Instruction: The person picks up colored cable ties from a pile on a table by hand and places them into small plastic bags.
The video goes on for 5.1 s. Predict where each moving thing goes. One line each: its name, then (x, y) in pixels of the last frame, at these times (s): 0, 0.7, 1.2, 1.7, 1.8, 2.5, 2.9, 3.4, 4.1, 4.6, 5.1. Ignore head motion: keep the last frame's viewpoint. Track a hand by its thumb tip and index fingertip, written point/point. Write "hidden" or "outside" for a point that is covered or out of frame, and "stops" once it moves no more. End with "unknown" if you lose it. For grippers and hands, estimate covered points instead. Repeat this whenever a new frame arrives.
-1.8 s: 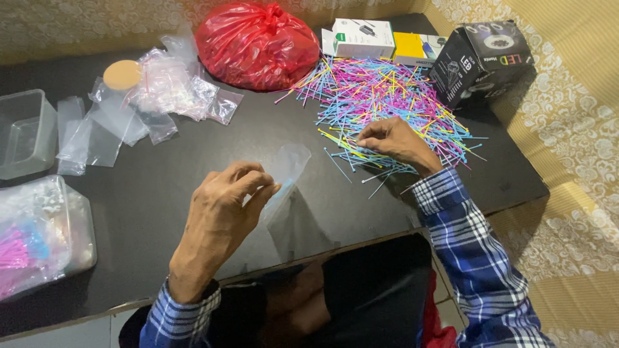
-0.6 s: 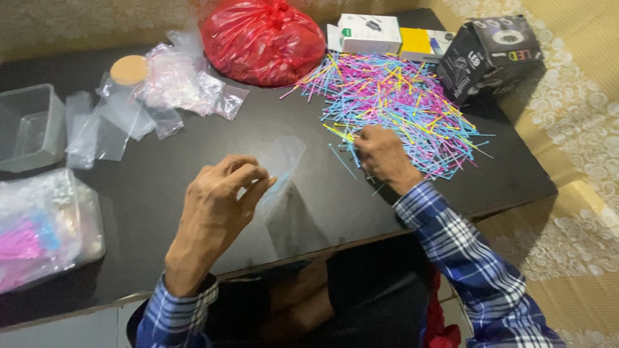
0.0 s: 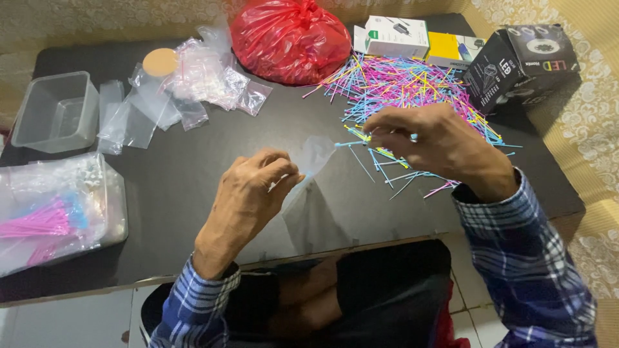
small clear plastic bag: (309, 168) (311, 176) (312, 166) (319, 166) (319, 167) (318, 168) (329, 164) (329, 174) (343, 162) (352, 164) (357, 160)
blue cable tie: (362, 164) (362, 164) (362, 164) (362, 164) (362, 164) (359, 138) (357, 123) hidden hidden hidden hidden
left hand: (294, 175)/(293, 176) (303, 177)/(302, 180) (296, 173)/(294, 176) (305, 171)/(303, 172) (305, 170)/(303, 173) (302, 174)/(300, 177) (313, 172)/(312, 174) (321, 177)/(320, 179) (333, 174)/(330, 176) (340, 174)/(341, 175) (342, 169)/(342, 169)
right hand: (384, 135)/(363, 128) (331, 161)/(339, 161) (378, 151)/(379, 144) (363, 152)/(367, 149) (360, 150)/(364, 149) (353, 142)/(358, 135) (362, 123)/(362, 121) (347, 157)/(346, 155) (358, 153)/(353, 150) (368, 152)/(366, 153) (364, 137)/(357, 138)

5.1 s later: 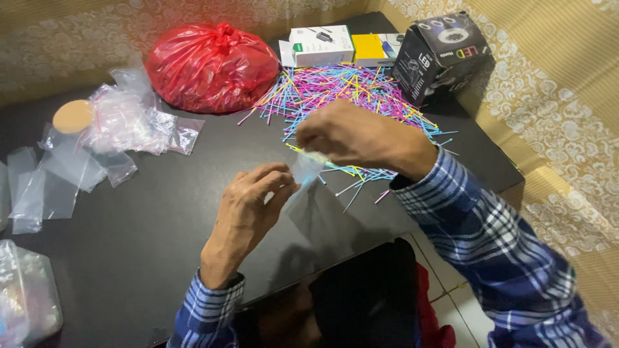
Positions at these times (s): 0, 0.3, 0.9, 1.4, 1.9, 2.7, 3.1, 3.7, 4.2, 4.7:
right hand: (307, 150)/(301, 153) (366, 138)/(365, 135) (361, 145)/(358, 140) (355, 137)/(355, 129) (374, 111)/(374, 106) (351, 140)/(348, 134) (360, 119)/(357, 115) (352, 144)/(353, 139) (351, 142)/(351, 139) (350, 129)/(342, 127)

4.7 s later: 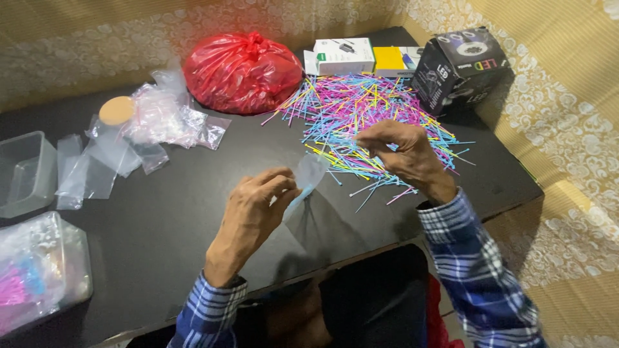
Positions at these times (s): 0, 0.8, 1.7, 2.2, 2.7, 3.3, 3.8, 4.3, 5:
small clear plastic bag: (308, 181) (300, 182) (304, 180) (304, 180) (303, 186) (298, 175) (296, 178) stops
blue cable tie: hidden hidden (364, 135) (354, 143) hidden hidden hidden hidden hidden
left hand: (296, 191)/(296, 191) (293, 189)/(290, 192) (293, 188)/(292, 192) (294, 187)/(291, 191) (297, 189)/(298, 188) (291, 187)/(289, 187) (288, 185)/(287, 187) stops
right hand: (358, 142)/(350, 140) (362, 147)/(359, 141) (366, 131)/(368, 125) (362, 147)/(358, 137) (325, 156)/(325, 162) (344, 144)/(347, 142) (344, 135)/(346, 137) (355, 123)/(347, 122) (363, 126)/(360, 122)

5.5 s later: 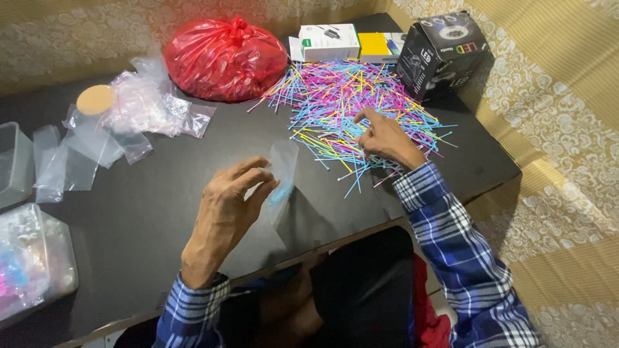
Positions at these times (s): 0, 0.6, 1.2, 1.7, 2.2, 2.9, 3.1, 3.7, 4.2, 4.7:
small clear plastic bag: (280, 178) (280, 177) (282, 174) (285, 178) (283, 180) (280, 184) (295, 176) (277, 156) (272, 163) (272, 163)
blue cable tie: hidden hidden hidden (352, 151) (310, 156) hidden hidden hidden hidden hidden
left hand: (274, 183)/(272, 185) (273, 180)/(271, 184) (274, 180)/(272, 182) (276, 179)/(274, 182) (279, 181)/(278, 182) (275, 179)/(277, 178) (274, 175)/(275, 176) (263, 168)/(269, 166) (260, 169)/(261, 167) (260, 167)/(259, 167)
right hand: (357, 145)/(353, 125) (375, 147)/(361, 145) (354, 160)/(357, 164) (355, 155)/(352, 147) (323, 150)/(316, 149) (293, 171)/(285, 157) (313, 158)/(311, 156) (334, 137)/(325, 131) (310, 136)/(313, 130) (329, 128)/(328, 136)

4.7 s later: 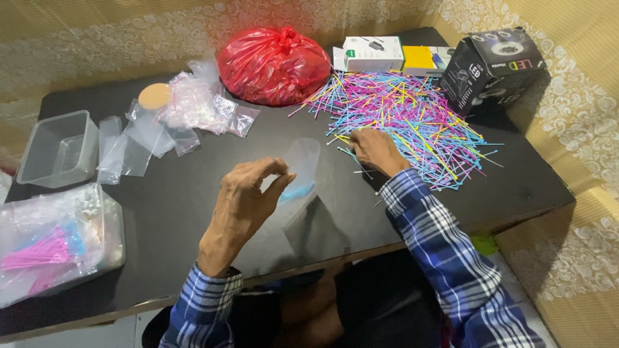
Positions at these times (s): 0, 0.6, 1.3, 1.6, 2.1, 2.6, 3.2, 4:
small clear plastic bag: (300, 174) (293, 170) (297, 173) (296, 172) (294, 176) (297, 177) (298, 190) (303, 193)
blue cable tie: hidden hidden hidden hidden (350, 106) (320, 133) hidden hidden
left hand: (288, 177)/(288, 178) (285, 176)/(283, 177) (288, 179)/(286, 178) (286, 179)/(284, 179) (286, 181)/(283, 181) (288, 185)/(286, 183) (292, 190)/(290, 189) (297, 188)/(294, 187)
right hand: (359, 143)/(357, 150) (345, 130)/(343, 128) (350, 119)/(345, 120) (346, 128)/(343, 129) (351, 101)/(349, 95) (325, 136)/(320, 130) (312, 164)/(311, 166) (313, 165)/(303, 163)

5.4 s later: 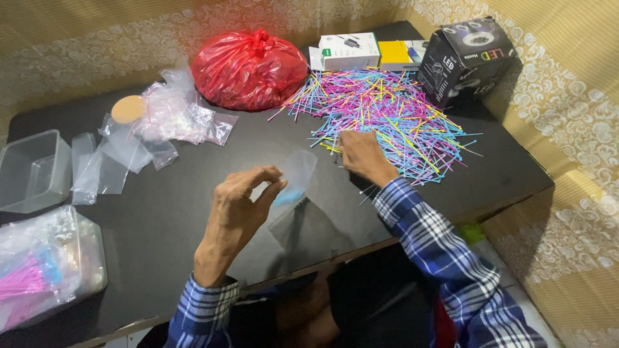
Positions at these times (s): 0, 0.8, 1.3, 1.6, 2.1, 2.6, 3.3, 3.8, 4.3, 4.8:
small clear plastic bag: (293, 181) (288, 184) (290, 183) (290, 184) (290, 183) (289, 185) (289, 190) (289, 185) (287, 186) (278, 185)
blue cable tie: hidden hidden hidden hidden (350, 138) (304, 159) hidden hidden hidden hidden
left hand: (281, 184)/(280, 186) (276, 187)/(276, 189) (276, 187)/(276, 190) (275, 186)/(275, 189) (276, 186)/(276, 188) (280, 186)/(278, 190) (280, 186)/(278, 189) (276, 186)/(276, 189) (274, 187)/(274, 190) (267, 186)/(267, 190)
right hand: (340, 151)/(344, 146) (352, 131)/(353, 124) (353, 143)/(352, 138) (351, 146)/(351, 140) (352, 131)/(352, 128) (313, 152)/(309, 146) (299, 164)/(286, 161) (331, 148)/(335, 147) (340, 139)/(338, 133) (336, 141)/(332, 133)

